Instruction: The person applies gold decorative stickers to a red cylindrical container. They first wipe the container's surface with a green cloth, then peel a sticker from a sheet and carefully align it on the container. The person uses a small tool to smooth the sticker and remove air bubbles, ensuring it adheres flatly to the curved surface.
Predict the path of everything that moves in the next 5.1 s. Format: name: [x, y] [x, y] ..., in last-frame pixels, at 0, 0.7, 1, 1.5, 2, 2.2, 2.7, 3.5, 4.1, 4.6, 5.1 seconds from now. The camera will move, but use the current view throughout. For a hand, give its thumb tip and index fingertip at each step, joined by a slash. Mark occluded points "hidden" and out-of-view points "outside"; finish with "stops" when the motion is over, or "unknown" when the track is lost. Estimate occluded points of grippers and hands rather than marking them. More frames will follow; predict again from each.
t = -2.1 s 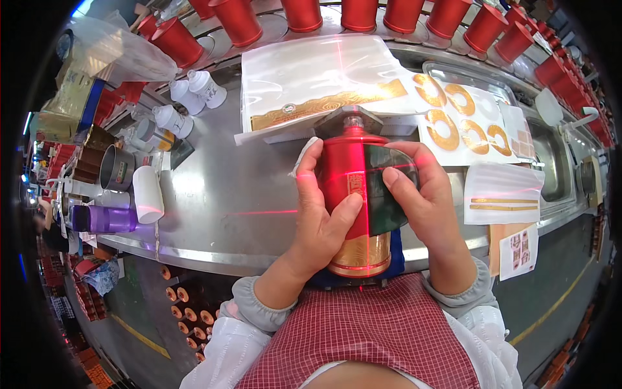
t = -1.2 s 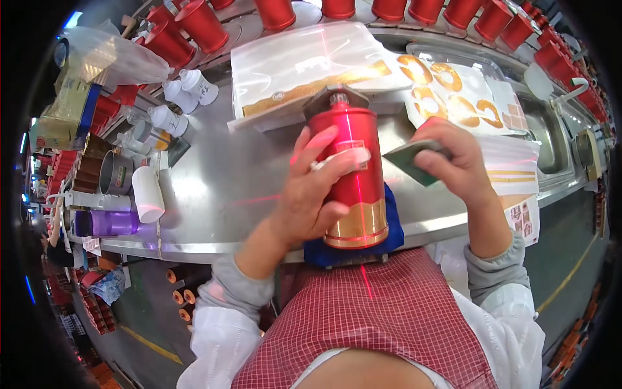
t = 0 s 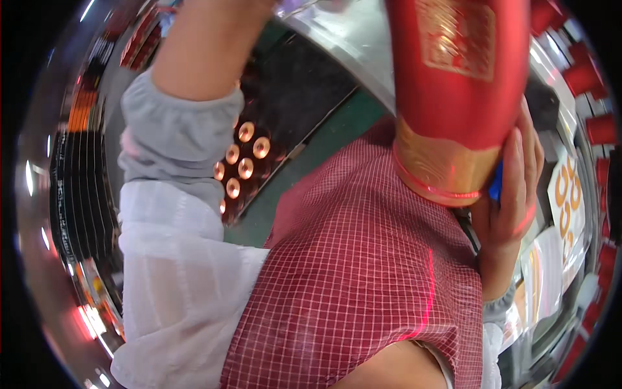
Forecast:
red bottle with gold band and label: [455, 83] [247, 82] [251, 73] [257, 66] [251, 67] stops
red bottle with plain body: hidden hidden hidden hidden hidden hidden [565, 45] [456, 26] [427, 27] [452, 53] [441, 44]
right hand: [475, 160]/[502, 118] [353, 76]/[336, 44] [357, 72]/[341, 46] [345, 75]/[337, 56] [457, 2]/outside unknown

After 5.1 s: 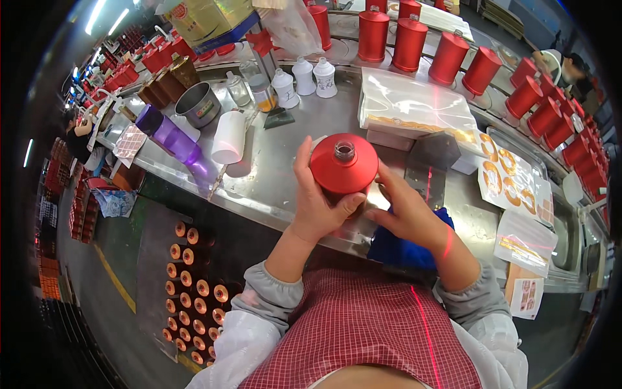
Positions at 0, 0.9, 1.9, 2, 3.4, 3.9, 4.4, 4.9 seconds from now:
red bottle with plain body: [343, 175] [355, 183] [343, 195] [345, 195] [366, 192] [372, 195] [370, 192] [366, 188]
gold C-shaped sticker: [507, 161] [507, 161] [507, 161] [512, 160] [520, 147] [395, 190] [377, 187] [370, 178]
left hand: [362, 199]/[306, 141] [364, 206]/[332, 141] [319, 190]/[307, 149] [319, 190]/[308, 148] [365, 200]/[362, 154] [335, 194]/[346, 154] [353, 193]/[347, 157] [354, 193]/[345, 153]
right hand: [368, 218]/[374, 162] [374, 218]/[383, 157] [515, 180]/[510, 174] [515, 178]/[510, 170] [525, 146]/[522, 146] [418, 171]/[416, 172] [407, 163]/[398, 164] [393, 175]/[388, 153]

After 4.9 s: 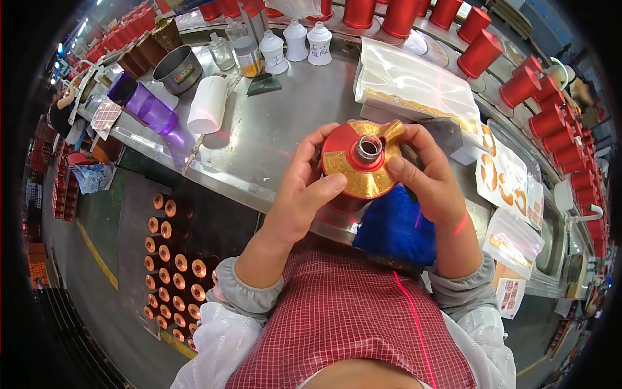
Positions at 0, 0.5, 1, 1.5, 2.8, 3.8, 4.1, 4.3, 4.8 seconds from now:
left hand: [345, 175]/[336, 126] [354, 180]/[336, 125] [351, 178]/[335, 124] [354, 175]/[341, 121] [355, 176]/[341, 122] [348, 166]/[341, 120] [336, 143]/[345, 120] [349, 157]/[340, 123] [366, 174]/[340, 123]
right hand: [391, 159]/[386, 132] [393, 158]/[384, 131] [389, 160]/[381, 126] [388, 166]/[384, 129] [386, 171]/[384, 126] [382, 163]/[382, 123] [383, 163]/[382, 124] [385, 157]/[383, 123] [387, 162]/[384, 123]

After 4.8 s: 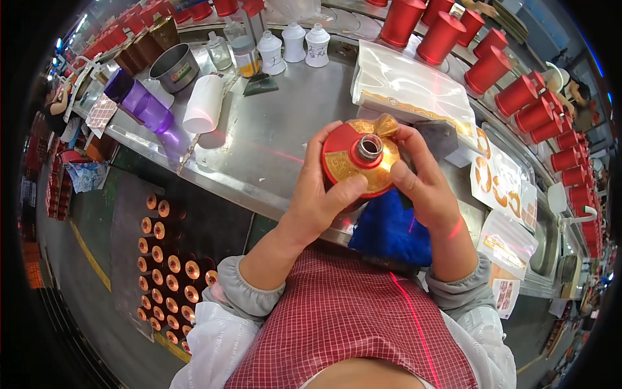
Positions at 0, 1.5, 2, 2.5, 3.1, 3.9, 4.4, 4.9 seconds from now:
left hand: [365, 178]/[339, 126] [363, 204]/[323, 159] [360, 200]/[359, 190] [363, 202]/[376, 191] [367, 195]/[362, 185] [370, 199]/[375, 194] [358, 197]/[352, 169] [322, 180]/[318, 118]
right hand: [387, 167]/[382, 127] [385, 155]/[380, 131] [386, 156]/[378, 135] [382, 165]/[378, 140] [380, 168]/[380, 142] [383, 154]/[382, 134] [396, 146]/[375, 128] [374, 212]/[398, 152]

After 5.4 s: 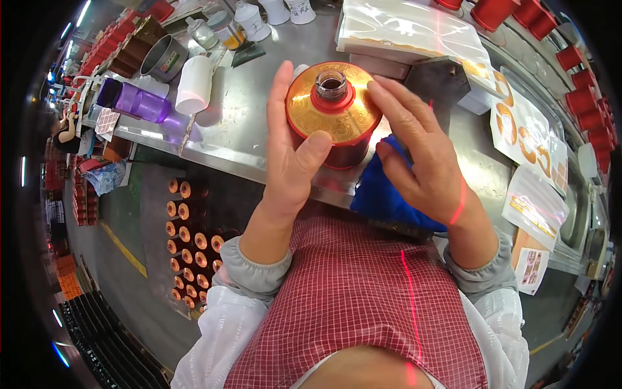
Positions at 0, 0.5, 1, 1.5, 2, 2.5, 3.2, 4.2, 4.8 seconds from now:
red bottle with plain body: [334, 114] [336, 113] [338, 115] [336, 106] [338, 115] [342, 117] [339, 106] [343, 116] [348, 120]
dark green scraper card: hidden hidden hidden hidden [440, 99] [372, 181] [410, 108] [378, 74] [362, 68]
gold C-shaped sticker: [333, 103] [336, 102] [337, 104] [335, 97] [337, 105] [342, 109] [339, 100] [345, 112] [348, 117]
left hand: [328, 133]/[287, 66] [329, 126]/[295, 67] [316, 129]/[289, 73] [368, 152]/[381, 138] [362, 164]/[309, 101] [363, 155]/[288, 78] [375, 171]/[349, 136] [363, 164]/[300, 99] [349, 129]/[323, 84]
right hand: [388, 143]/[378, 84] [359, 105]/[360, 64] [378, 97]/[363, 65] [377, 101]/[363, 67] [414, 108]/[414, 74] [391, 156]/[389, 135] [409, 84]/[406, 67] [367, 55]/[369, 40] [365, 42]/[363, 25]

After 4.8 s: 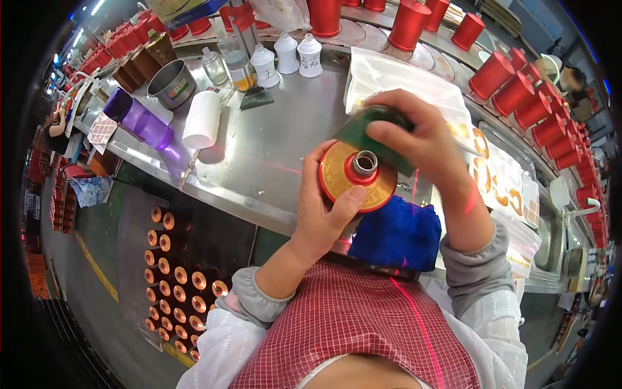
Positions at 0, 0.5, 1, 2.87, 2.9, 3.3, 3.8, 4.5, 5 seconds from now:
dark green scraper card: [374, 136] [366, 114] [366, 126] [366, 118] [370, 108] [371, 111] [377, 134] [347, 143] [399, 119]
gold C-shaped sticker: [359, 176] [366, 177] [370, 177] [372, 178] [371, 179] [371, 180] [368, 185] [369, 186] [369, 180]
left hand: [361, 187]/[337, 144] [365, 190]/[354, 146] [368, 189]/[356, 143] [366, 212]/[361, 144] [364, 210]/[362, 144] [371, 217]/[352, 141] [367, 219]/[332, 145] [374, 211]/[352, 150] [372, 212]/[353, 148]
right hand: [381, 115]/[379, 98] [352, 123]/[346, 105] [364, 114]/[358, 96] [355, 115]/[357, 95] [355, 118]/[357, 98] [360, 121]/[360, 104] [367, 120]/[368, 114] [341, 127]/[335, 106] [384, 120]/[388, 112]

